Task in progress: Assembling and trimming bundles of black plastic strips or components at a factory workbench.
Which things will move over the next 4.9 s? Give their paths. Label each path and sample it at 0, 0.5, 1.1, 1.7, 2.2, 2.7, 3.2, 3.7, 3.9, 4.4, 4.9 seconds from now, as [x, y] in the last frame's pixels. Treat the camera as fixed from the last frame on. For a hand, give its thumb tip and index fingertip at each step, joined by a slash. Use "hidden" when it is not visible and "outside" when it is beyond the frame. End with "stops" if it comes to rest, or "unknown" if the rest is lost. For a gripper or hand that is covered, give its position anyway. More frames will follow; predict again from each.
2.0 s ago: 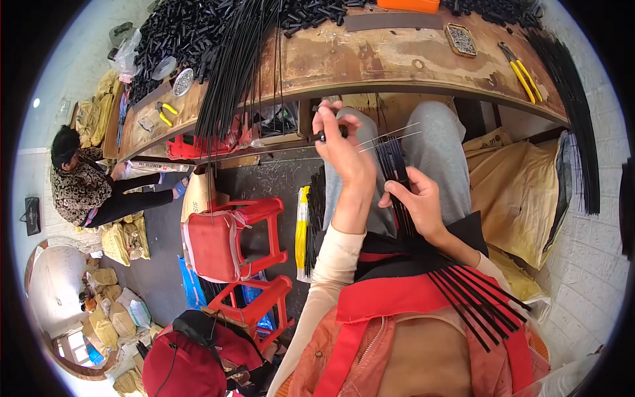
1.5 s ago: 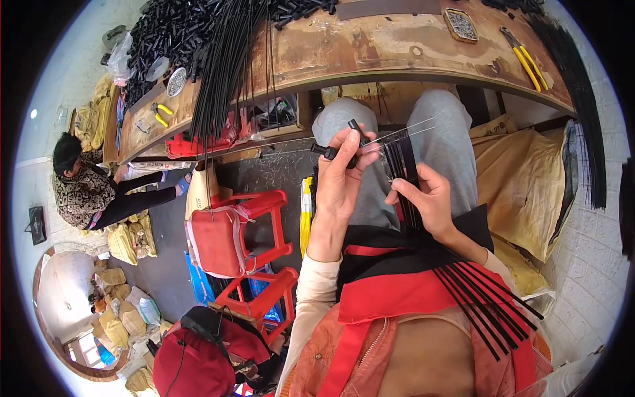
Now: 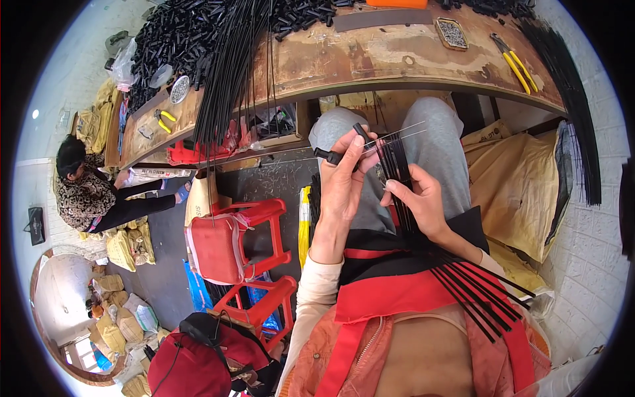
black flanged plastic sleeve: [329, 156] [329, 155] [331, 156] [331, 161] [329, 170] [338, 163] [345, 168] [348, 168] [339, 124] [357, 111] [354, 118]
left hand: [356, 141]/[363, 130] [356, 141]/[353, 122] [357, 144]/[360, 131] [355, 146]/[358, 133] [360, 158]/[355, 138] [365, 154]/[366, 132] [364, 158]/[384, 144] [365, 153]/[380, 140] [354, 98]/[363, 80] [368, 122]/[367, 107] [370, 132]/[365, 117]
right hand: [391, 183]/[391, 181] [391, 182]/[390, 181] [388, 183]/[388, 180] [385, 184]/[387, 179] [383, 187]/[382, 183] [391, 173]/[386, 174] [393, 179]/[385, 178] [392, 177]/[378, 168] stops

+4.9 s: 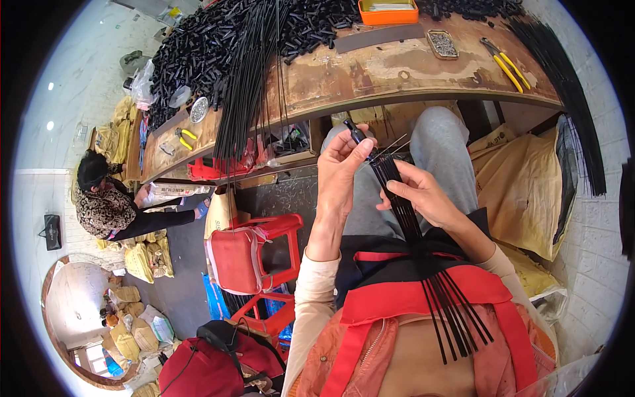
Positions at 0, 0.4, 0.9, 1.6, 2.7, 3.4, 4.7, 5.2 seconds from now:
bundle of thin black ribs: [408, 222] [410, 226] [412, 227] [409, 221] [363, 172] [360, 169] [377, 172] [375, 171]
black flanged plastic sleeve: [355, 132] [361, 129] [363, 137] [359, 135] [331, 126] [328, 131] [354, 110] [355, 109]
left hand: [370, 144]/[366, 130] [367, 140]/[361, 129] [364, 150]/[353, 131] [369, 164]/[362, 137] [345, 154]/[344, 133] [344, 160]/[340, 132] [376, 146]/[364, 136] [376, 144]/[365, 133]
right hand: [391, 184]/[379, 176] [392, 182]/[379, 170] [393, 182]/[378, 167] [390, 179]/[372, 171] [369, 167]/[363, 164] [365, 167]/[360, 164] [383, 163]/[378, 155] [381, 158]/[378, 152]

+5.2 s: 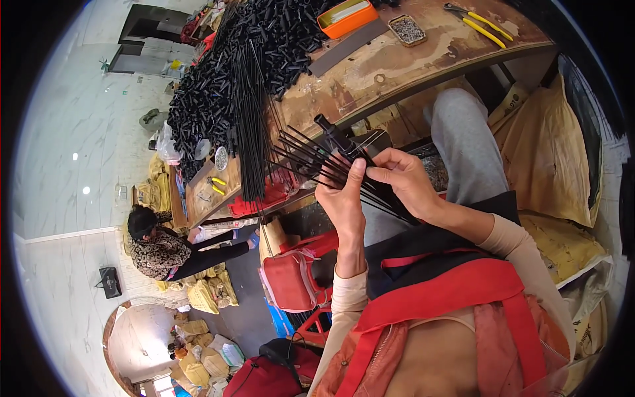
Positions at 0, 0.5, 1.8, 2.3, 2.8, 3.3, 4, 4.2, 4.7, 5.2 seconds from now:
black flanged plastic sleeve: [334, 134] [342, 134] [345, 131] [338, 129] [338, 131] [338, 132] [336, 141] [336, 145] [337, 143] [333, 152]
left hand: [361, 161]/[351, 152] [368, 157]/[357, 150] [369, 161]/[358, 152] [358, 156]/[354, 151] [366, 157]/[360, 151] [371, 155]/[368, 149] [370, 159]/[363, 152] [372, 159]/[365, 153] [372, 164]/[371, 155] [368, 167]/[376, 168]
right hand: [372, 171]/[369, 166] [386, 153]/[379, 154] [386, 173]/[383, 160] [378, 171]/[381, 169] [376, 173]/[376, 170] [381, 171]/[380, 166] [381, 170]/[385, 172] [380, 170]/[384, 174] [378, 175]/[381, 180] [377, 179]/[361, 185]

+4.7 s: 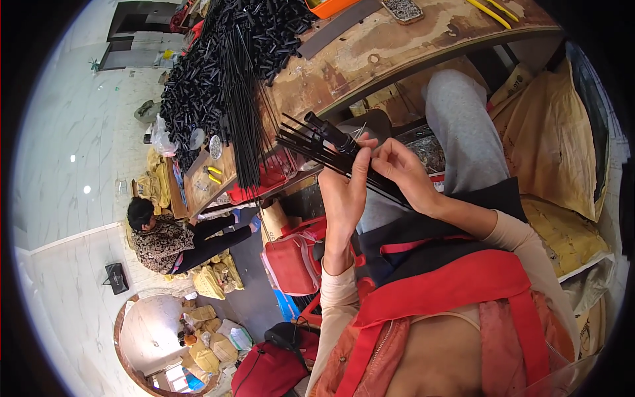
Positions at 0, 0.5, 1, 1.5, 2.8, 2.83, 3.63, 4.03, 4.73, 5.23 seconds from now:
bundle of thin black ribs: [366, 173] [367, 179] [364, 180] [387, 148] [399, 163] [398, 159] [387, 157] [386, 156] [387, 157] [401, 156]
black flanged plastic sleeve: [328, 130] [324, 140] [326, 148] [369, 118] [406, 133] [401, 129] [387, 120] [385, 121] [380, 124] [401, 122]
yellow-handled cutting pliers: [492, 11] [492, 11] [492, 11] outside [460, 177] [458, 169] [418, 176] [420, 176] [415, 157] [439, 161]
left hand: [365, 151]/[364, 142] [362, 155]/[370, 155] [366, 159]/[373, 161] [398, 139]/[406, 151] [430, 166]/[435, 143] [428, 161]/[432, 137] [406, 153]/[419, 130] [397, 152]/[413, 128] [403, 154]/[412, 155] [422, 154]/[420, 148]
right hand: [374, 162]/[377, 167] [372, 166]/[356, 172] [375, 171]/[357, 163] [490, 22]/outside [471, 211]/[459, 184] [471, 196]/[462, 168] [472, 196]/[459, 176] [461, 199]/[453, 191] [448, 166]/[470, 165] [458, 164]/[486, 170]

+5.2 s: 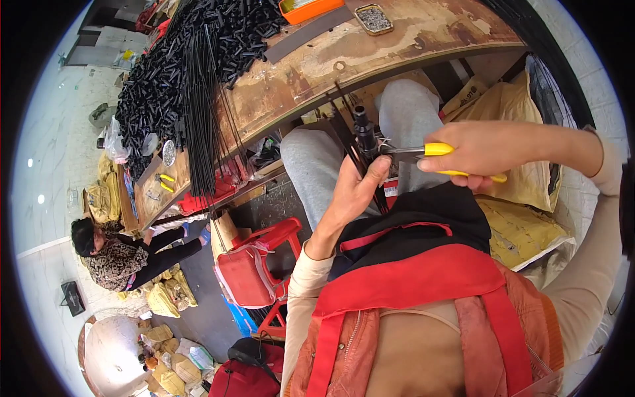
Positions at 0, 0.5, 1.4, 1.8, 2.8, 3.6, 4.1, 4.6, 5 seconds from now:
bundle of thin black ribs: [363, 161] [353, 163] [342, 162] [344, 162] [340, 162] [340, 169] [342, 171] [345, 173] [337, 133]
black flanged plastic sleeve: [364, 128] [348, 131] [333, 130] [336, 130] [337, 129] [340, 142] [338, 143] [341, 160] [326, 103]
yellow-handled cutting pliers: [431, 152] [421, 154] [399, 132] [402, 137] [402, 138] [408, 176] [406, 167] [412, 162] [369, 36]
left hand: [385, 158]/[381, 153] [375, 160]/[372, 154] [362, 153]/[360, 158] [363, 155]/[361, 157] [369, 156]/[363, 129] [365, 170]/[373, 149] [366, 170]/[366, 155] [366, 172]/[361, 149] [348, 117]/[353, 116]
right hand: [422, 165]/[447, 170] [415, 169]/[430, 171] [423, 137]/[384, 116] [428, 144]/[389, 118] [421, 166]/[410, 128] [418, 196]/[409, 181] [404, 177]/[410, 182] [407, 170]/[425, 174] [383, 28]/[378, 26]

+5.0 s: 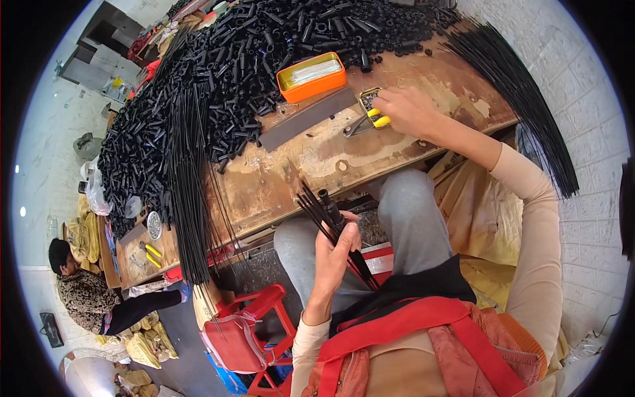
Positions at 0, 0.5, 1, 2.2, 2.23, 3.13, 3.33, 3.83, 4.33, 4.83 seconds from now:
bundle of thin black ribs: [340, 239] [345, 260] [338, 282] [335, 277] [337, 275] [338, 278] [334, 275] [330, 280] [336, 289] [337, 290]
black flanged plastic sleeve: [329, 205] [335, 226] [325, 252] [320, 247] [321, 245] [323, 246] [318, 243] [317, 251] [331, 258] [329, 260]
yellow-handled cutting pliers: [371, 119] [370, 95] [385, 106] [393, 82] [393, 80] [375, 91] [371, 86] [386, 144] [376, 246] [376, 252]
left hand: [353, 224]/[356, 219] [361, 246]/[361, 241] [353, 272]/[353, 257] [328, 269]/[349, 243] [327, 268]/[349, 242] [330, 268]/[350, 248] [324, 265]/[345, 246] [321, 273]/[345, 251] [323, 294]/[351, 237] [326, 289]/[350, 240]
right hand: [387, 111]/[382, 107] [384, 98]/[377, 92] [376, 137]/[373, 132] [384, 95]/[380, 95] [382, 95]/[378, 94] [388, 91]/[384, 86] [385, 90]/[382, 86] [374, 154]/[366, 156] [361, 270]/[352, 263] [359, 280]/[350, 268]

